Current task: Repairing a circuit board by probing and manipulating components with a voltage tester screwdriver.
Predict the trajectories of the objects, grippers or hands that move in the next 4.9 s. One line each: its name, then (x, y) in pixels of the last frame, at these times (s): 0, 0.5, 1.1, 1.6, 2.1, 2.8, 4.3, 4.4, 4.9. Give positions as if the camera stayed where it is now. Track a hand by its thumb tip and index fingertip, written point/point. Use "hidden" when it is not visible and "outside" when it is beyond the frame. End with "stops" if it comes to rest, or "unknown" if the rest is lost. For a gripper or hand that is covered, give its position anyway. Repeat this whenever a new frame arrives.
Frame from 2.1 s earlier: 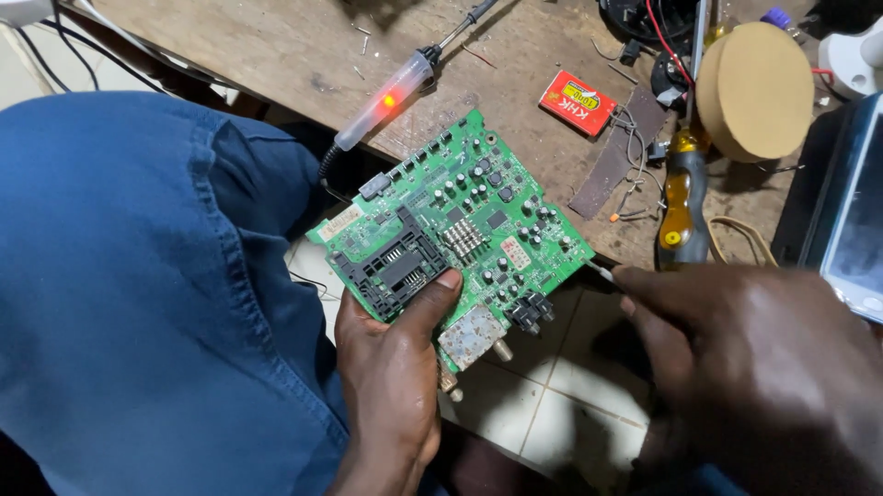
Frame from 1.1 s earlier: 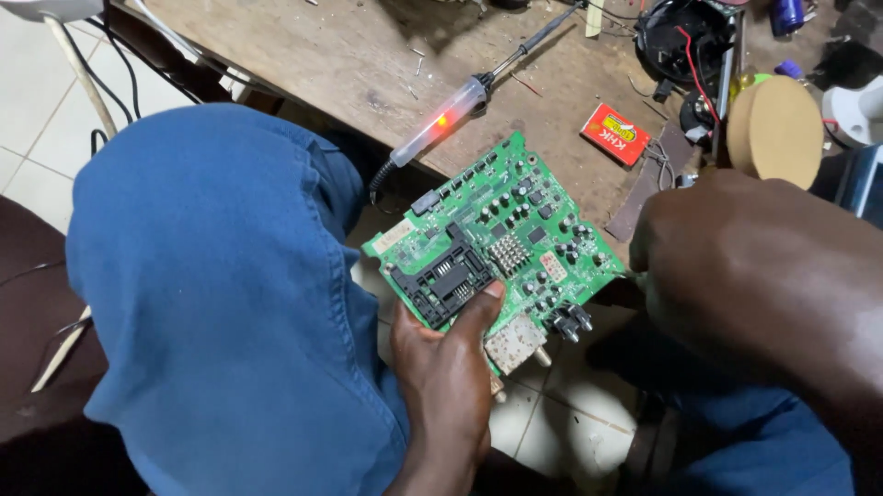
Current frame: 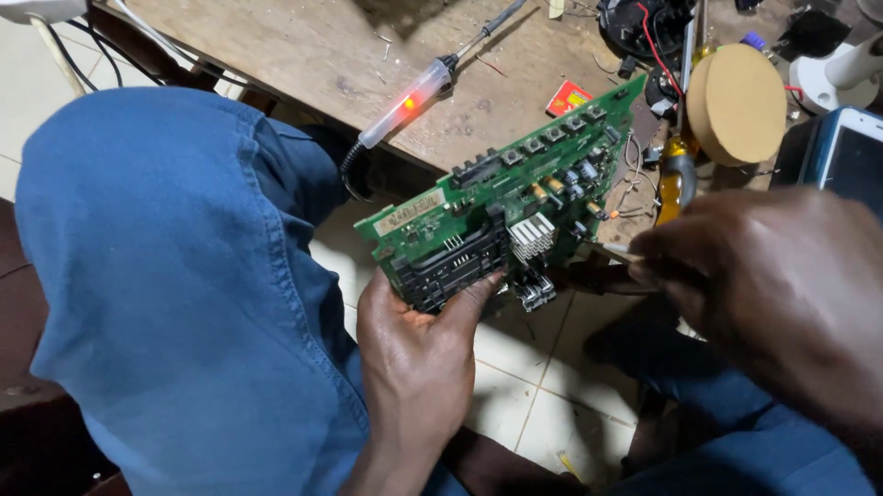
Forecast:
green circuit board: (508, 214) (504, 215) (488, 186) (495, 199) (523, 209) (563, 254) (550, 240) (545, 238) (511, 225)
clear voltage tester screwdriver: (631, 269) (619, 241) (670, 295) (676, 240) (660, 255) (687, 304) (663, 260) (658, 256) (650, 246)
left hand: (495, 270)/(462, 233) (497, 269)/(465, 233) (489, 246)/(458, 221) (495, 258)/(469, 228) (508, 281)/(464, 246) (522, 314)/(514, 297) (509, 297)/(506, 278) (512, 292)/(508, 275) (512, 289)/(466, 258)
right hand: (646, 271)/(642, 264) (636, 257)/(684, 269) (648, 322)/(641, 299) (656, 237)/(678, 226) (648, 264)/(657, 274) (654, 267)/(654, 277) (660, 274)/(659, 254) (654, 276)/(653, 253) (655, 265)/(653, 270)

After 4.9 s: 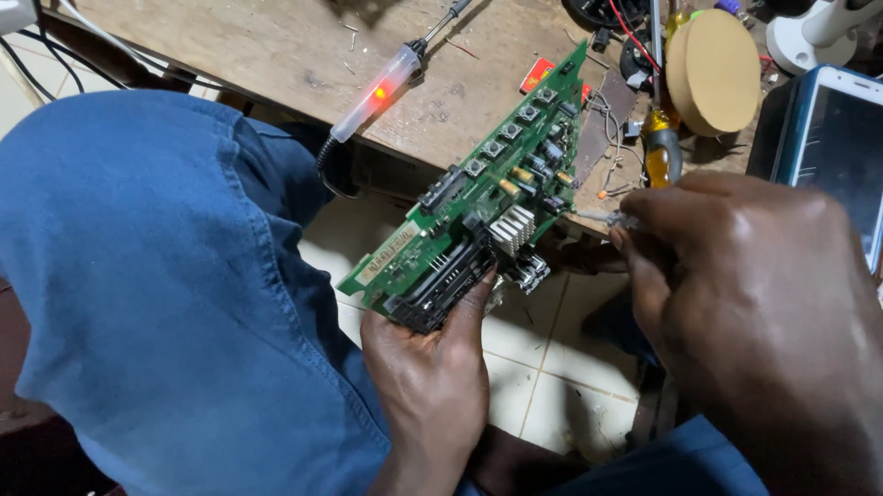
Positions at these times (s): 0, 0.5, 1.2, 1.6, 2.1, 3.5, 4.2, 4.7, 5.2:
green circuit board: (483, 209) (460, 207) (483, 212) (493, 208) (491, 216) (447, 191) (442, 175) (475, 188) (451, 198)
clear voltage tester screwdriver: (624, 220) (615, 209) (623, 210) (625, 229) (622, 234) (583, 234) (593, 227) (618, 216) (621, 274)
left hand: (487, 274)/(440, 247) (475, 261)/(442, 244) (483, 280)/(444, 270) (486, 283)/(445, 261) (487, 283)/(447, 260) (458, 252)/(424, 247) (451, 228)/(421, 208) (469, 250)/(437, 228) (467, 254)/(437, 240)
right hand: (629, 239)/(628, 244) (629, 228)/(626, 228) (616, 218)/(632, 204) (628, 253)/(621, 244) (627, 248)/(612, 225) (628, 285)/(613, 235) (645, 253)/(620, 258) (618, 233)/(617, 232) (604, 286)/(614, 268)

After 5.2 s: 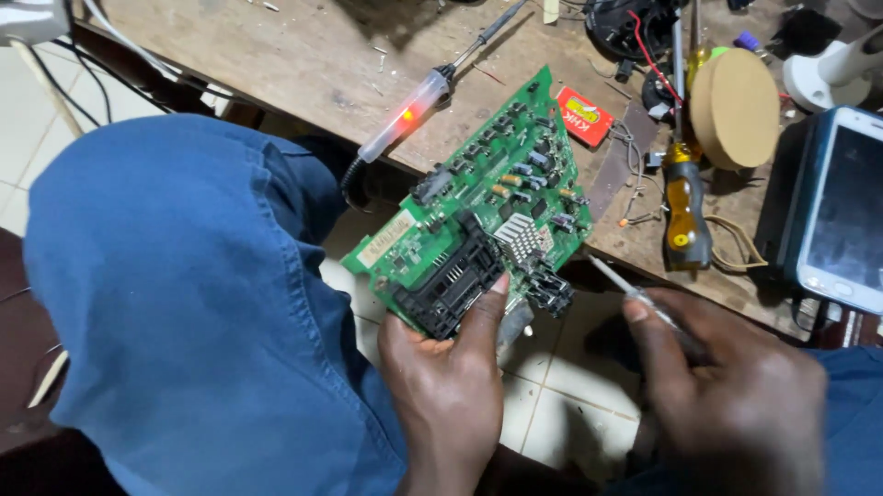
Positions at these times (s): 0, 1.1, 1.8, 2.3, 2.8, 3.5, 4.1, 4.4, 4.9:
green circuit board: (486, 223) (490, 243) (492, 250) (489, 247) (487, 255) (497, 239) (526, 226) (559, 240) (557, 239)
clear voltage tester screwdriver: (648, 303) (618, 295) (614, 285) (614, 282) (611, 281) (638, 292) (607, 263) (609, 264) (617, 275)
left hand: (501, 280)/(468, 264) (497, 277)/(440, 248) (498, 277)/(452, 244) (494, 275)/(451, 243) (494, 271)/(450, 241) (505, 279)/(463, 247) (525, 286)/(489, 262) (535, 295)/(501, 268) (528, 308)/(501, 278)
right hand: (632, 314)/(641, 296) (633, 309)/(607, 307) (622, 300)/(592, 302) (619, 299)/(598, 306) (620, 290)/(610, 279) (645, 321)/(636, 283) (616, 278)/(587, 263) (617, 284)/(611, 276) (605, 340)/(600, 373)

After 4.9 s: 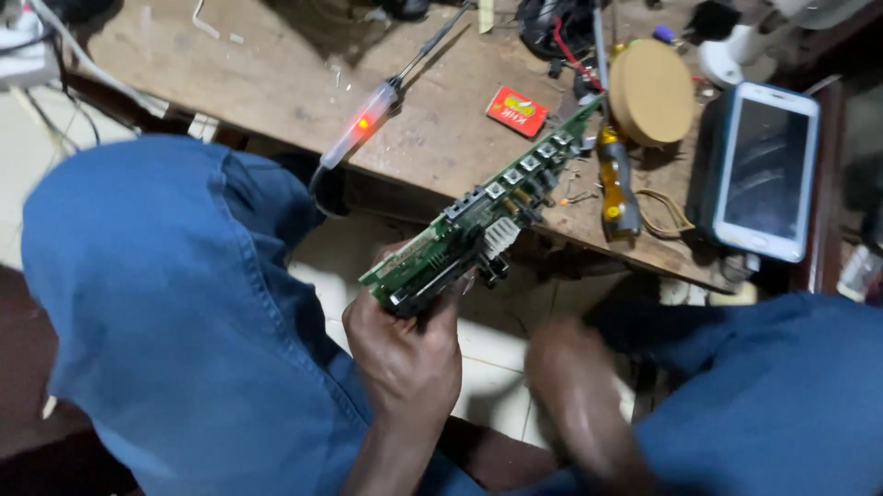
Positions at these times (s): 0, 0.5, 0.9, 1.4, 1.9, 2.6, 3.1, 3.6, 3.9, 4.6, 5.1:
green circuit board: (480, 220) (475, 219) (486, 232) (493, 234) (491, 230) (492, 226) (489, 222) (486, 223) (483, 220) (478, 218) (484, 190)
clear voltage tester screwdriver: (546, 249) (551, 258) (541, 244) (554, 288) (605, 272) (602, 232) (577, 240) (594, 230) (575, 231) (561, 241) (562, 349)
left hand: (462, 283)/(436, 259) (456, 275)/(414, 256) (453, 279)/(438, 260) (471, 275)/(455, 265) (465, 275)/(445, 262) (455, 277)/(445, 258) (457, 275)/(439, 254) (456, 274)/(437, 258) (451, 278)/(432, 249) (446, 276)/(432, 254) (454, 266)/(402, 242)
right hand: (549, 311)/(546, 341) (558, 269)/(561, 307) (561, 269)/(569, 303) (546, 287)/(553, 299) (602, 276)/(596, 257) (588, 226)/(592, 219) (572, 245)/(571, 234) (586, 232)/(588, 217) (576, 236)/(577, 220) (579, 254)/(578, 243) (551, 367)/(543, 362)

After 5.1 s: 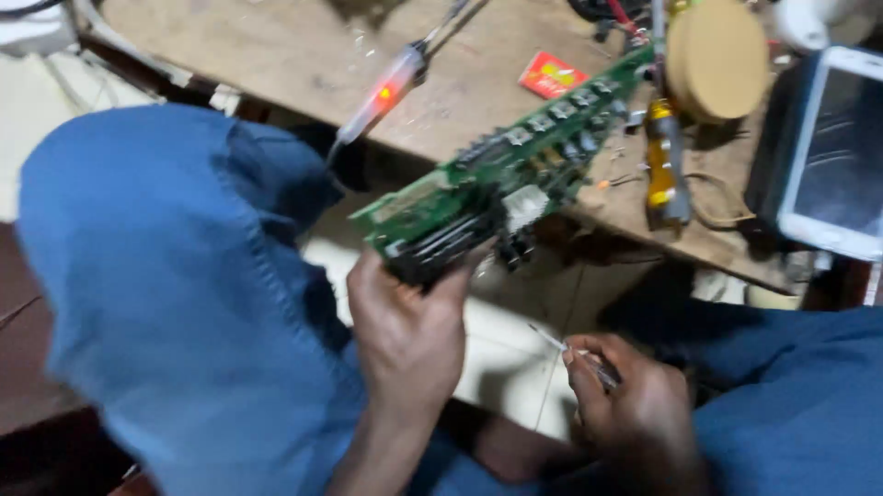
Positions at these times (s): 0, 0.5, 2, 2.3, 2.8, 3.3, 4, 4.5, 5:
green circuit board: (504, 182) (515, 238) (542, 252) (539, 252) (465, 216) (443, 213) (434, 215) (432, 217) (435, 223)
clear voltage tester screwdriver: (579, 355) (613, 313) (578, 272) (621, 273) (629, 299) (612, 290) (602, 276) (608, 268) (643, 252)
left hand: (467, 264)/(412, 235) (491, 294)/(430, 275) (476, 316)/(491, 310) (493, 303)/(490, 306) (484, 281)/(442, 262) (460, 266)/(431, 256) (445, 260)/(414, 242) (446, 258)/(418, 238) (444, 253)/(372, 231)
right hand: (567, 375)/(558, 368) (598, 318)/(603, 288) (576, 292)/(587, 293) (624, 276)/(607, 286) (616, 290)/(614, 287) (604, 303)/(610, 276) (601, 294)/(598, 278) (609, 285)/(613, 262) (625, 270)/(616, 270)

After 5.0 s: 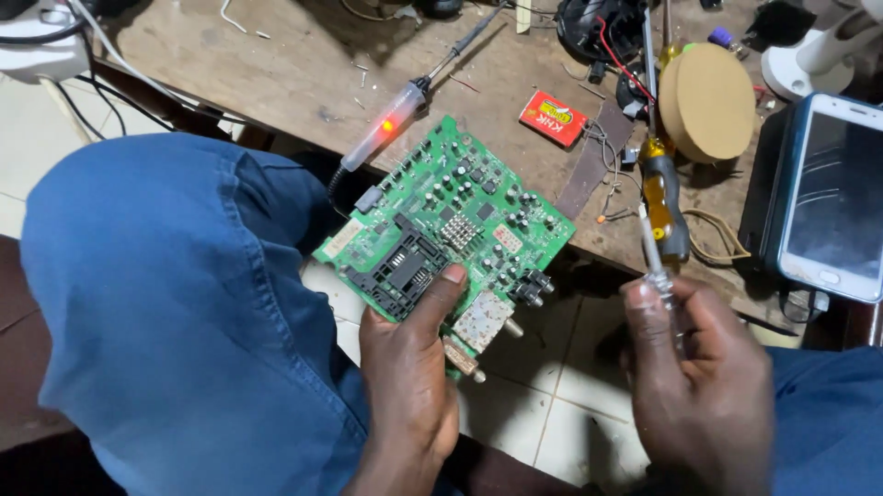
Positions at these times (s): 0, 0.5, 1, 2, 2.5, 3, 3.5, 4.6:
green circuit board: (447, 241) (454, 232) (467, 229) (469, 221) (466, 226) (467, 230) (468, 230) (510, 201)
clear voltage tester screwdriver: (658, 276) (666, 91) outside outside stops
red matchbox: (553, 117) (553, 117) (553, 117) (553, 117) (553, 117) (534, 102) (540, 92) (547, 43)
brown sandpaper strip: (593, 163) (593, 163) (593, 163) (593, 163) (612, 121) (607, 87) (597, 62) (608, 35)
bent solder wire: (608, 156) (608, 156) (608, 156) (608, 156) (598, 138) hidden hidden (609, 59)
round tan disc: (708, 102) (708, 102) (708, 102) (708, 102) (708, 102) (706, 94) (713, 79) (726, 45)
round black plastic housing: (600, 28) (600, 28) (600, 28) (600, 28) (600, 28) (600, 28) (606, 17) outside
left hand: (456, 271)/(383, 247) (446, 274)/(377, 255) (453, 256)/(394, 237) (457, 240)/(405, 216) (461, 244)/(419, 220) (457, 259)/(426, 235) (458, 256)/(433, 232) (466, 224)/(453, 204)
right hand: (639, 293)/(629, 292) (717, 131)/(706, 144) outside (653, 203)/(652, 195) (618, 155)/(617, 145) (595, 130)/(593, 119) (589, 102)/(585, 89) (701, 125)/(685, 130)

